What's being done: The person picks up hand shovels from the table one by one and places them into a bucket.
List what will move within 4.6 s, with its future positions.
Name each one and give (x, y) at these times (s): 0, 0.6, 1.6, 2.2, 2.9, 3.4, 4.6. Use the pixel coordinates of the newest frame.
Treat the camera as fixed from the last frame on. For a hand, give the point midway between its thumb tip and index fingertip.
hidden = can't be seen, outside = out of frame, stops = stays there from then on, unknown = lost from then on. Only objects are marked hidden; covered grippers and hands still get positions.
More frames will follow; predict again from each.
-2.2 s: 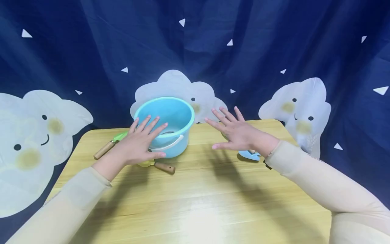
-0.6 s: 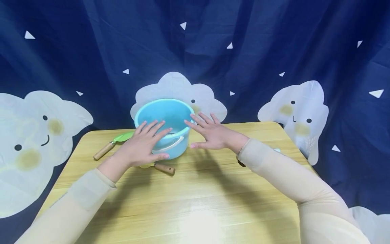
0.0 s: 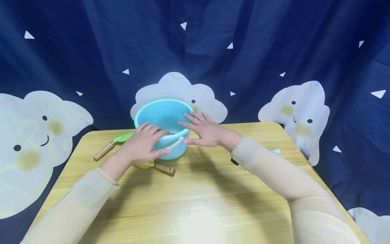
light blue plastic bucket: (166, 129) (166, 130) (167, 129) (171, 130) (182, 132) (188, 134) (192, 139)
left hand: (168, 142) (165, 144) (161, 142) (166, 143) (176, 146) (181, 148) (185, 155)
right hand: (180, 131) (175, 132) (180, 136) (186, 137) (197, 142) (202, 145) (207, 152)

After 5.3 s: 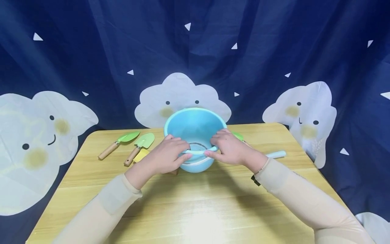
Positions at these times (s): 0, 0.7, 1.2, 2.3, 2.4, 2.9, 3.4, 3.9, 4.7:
left hand: (188, 156) (181, 148) (168, 143) (128, 133) (125, 132) (116, 132) (112, 137) (112, 140) (112, 146)

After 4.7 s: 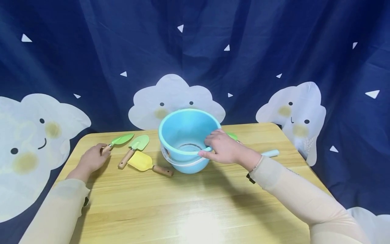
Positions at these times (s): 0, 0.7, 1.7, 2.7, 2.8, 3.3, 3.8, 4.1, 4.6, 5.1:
narrow green shovel with wooden handle: (112, 145) (113, 147) (107, 147) (106, 144) (106, 144) (106, 144) (105, 145) (108, 143) (118, 139) (124, 129)
left hand: (106, 148) (104, 155) (99, 153) (94, 144) (94, 143) (96, 141) (95, 140) (99, 137) (107, 132) (112, 121)

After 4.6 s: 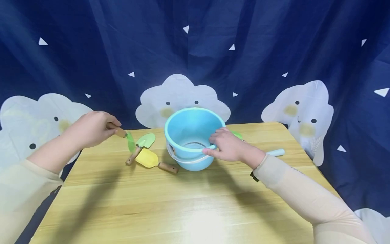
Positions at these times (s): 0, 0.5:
narrow green shovel with wooden handle: (126, 134) (131, 124)
left hand: (116, 130) (120, 119)

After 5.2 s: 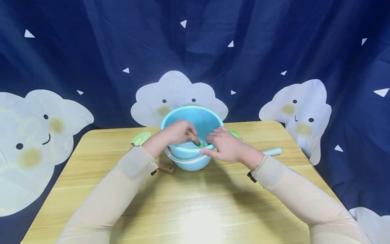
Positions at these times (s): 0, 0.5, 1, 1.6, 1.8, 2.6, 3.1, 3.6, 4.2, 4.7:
narrow green shovel with wooden handle: (198, 142) (194, 144) (189, 144) stops
left hand: (194, 138) (191, 142) (185, 142) (184, 142) (184, 142) (186, 135) (183, 127) (163, 116) (136, 124) (127, 134)

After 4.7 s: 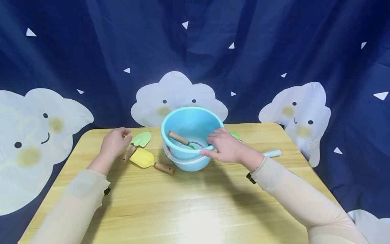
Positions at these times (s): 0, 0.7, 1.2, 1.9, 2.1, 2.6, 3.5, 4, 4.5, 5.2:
wide light green shovel with wooden handle: (135, 146) (135, 146) (135, 145) (131, 146) (129, 145) (127, 143) (126, 139) (124, 141) (121, 143) (123, 140)
left hand: (127, 133) (130, 149) (130, 153) (126, 152) (125, 149) (123, 146) (121, 142) (118, 143) (115, 145) (116, 141)

